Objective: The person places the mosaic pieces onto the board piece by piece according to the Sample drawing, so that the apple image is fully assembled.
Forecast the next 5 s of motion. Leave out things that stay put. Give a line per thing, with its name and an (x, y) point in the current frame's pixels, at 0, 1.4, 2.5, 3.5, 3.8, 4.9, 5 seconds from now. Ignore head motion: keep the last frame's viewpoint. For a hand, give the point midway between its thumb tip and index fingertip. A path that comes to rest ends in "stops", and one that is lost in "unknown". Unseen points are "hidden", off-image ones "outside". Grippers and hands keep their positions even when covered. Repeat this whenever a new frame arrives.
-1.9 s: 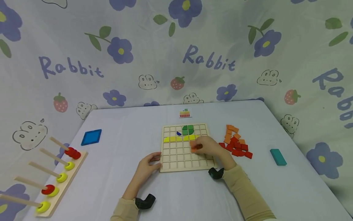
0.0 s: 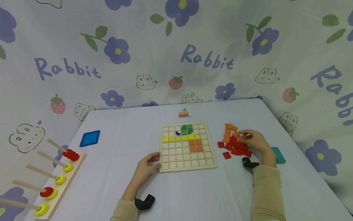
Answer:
orange square tile: (239, 139) (186, 142) stops
orange square tile: (231, 127) (231, 127) (231, 127) (228, 126) (219, 126) (186, 149) (186, 148)
right hand: (238, 138) (184, 140) (204, 128) (226, 125) (217, 125) (182, 153) (182, 153)

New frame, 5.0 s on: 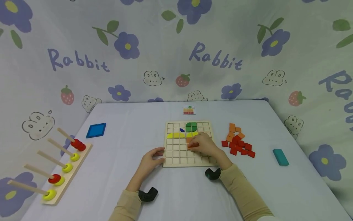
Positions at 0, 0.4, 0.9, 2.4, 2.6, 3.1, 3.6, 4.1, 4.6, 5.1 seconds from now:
orange square tile: (241, 136) (241, 136) (241, 136) (242, 135) (240, 132) (216, 128) (192, 132) (182, 139) stops
right hand: (185, 150) (185, 150) (186, 146) (239, 134) (237, 131) (214, 125) (189, 130) (179, 139) (181, 137) (214, 121)

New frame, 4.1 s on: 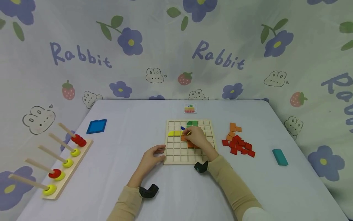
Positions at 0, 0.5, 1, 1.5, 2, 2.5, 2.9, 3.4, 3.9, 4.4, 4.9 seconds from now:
orange square tile: (239, 130) (239, 130) (239, 130) (239, 130) (239, 128) (234, 126) (200, 130) (185, 143) stops
right hand: (180, 137) (182, 135) (216, 120) (236, 124) (237, 127) (232, 123) (196, 130) (179, 144) (178, 145) (190, 132) (229, 122)

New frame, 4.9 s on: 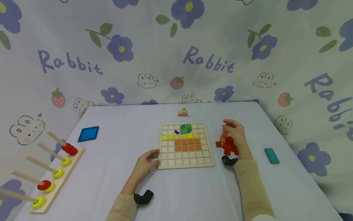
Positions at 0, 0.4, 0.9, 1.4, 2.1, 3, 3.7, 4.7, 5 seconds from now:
orange square tile: (225, 126) (225, 126) (227, 127) (223, 126) (186, 134) (171, 142) stops
right hand: (221, 123) (225, 123) (225, 126) (221, 124) (183, 132) (166, 141) (203, 123) (223, 132) (222, 132)

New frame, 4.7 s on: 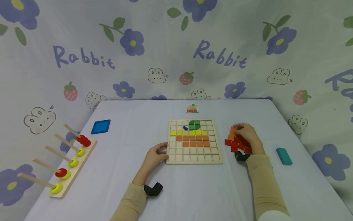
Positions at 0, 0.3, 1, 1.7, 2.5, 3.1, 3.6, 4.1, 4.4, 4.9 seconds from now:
orange square tile: (233, 130) (233, 130) (220, 125) (183, 141) (179, 144) stops
orange square tile: (232, 134) (232, 134) (232, 134) (232, 134) (232, 134) (232, 134) (232, 134) (232, 134) (231, 134) (204, 130)
right hand: (233, 129) (232, 130) (217, 124) (179, 140) (176, 144) (200, 134) (229, 129) (229, 134) (228, 130) (202, 127)

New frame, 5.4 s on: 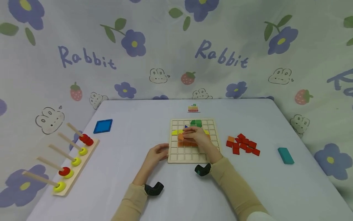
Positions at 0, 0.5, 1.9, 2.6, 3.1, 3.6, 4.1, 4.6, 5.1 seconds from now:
orange square tile: (184, 134) (176, 138) stops
orange square tile: (231, 139) (231, 139) hidden (231, 138) (231, 137) (205, 130) (175, 140) (174, 142) (174, 143)
right hand: (180, 133) (174, 134) (212, 125) (229, 138) (227, 137) (202, 129) (172, 138) (170, 141) (170, 143)

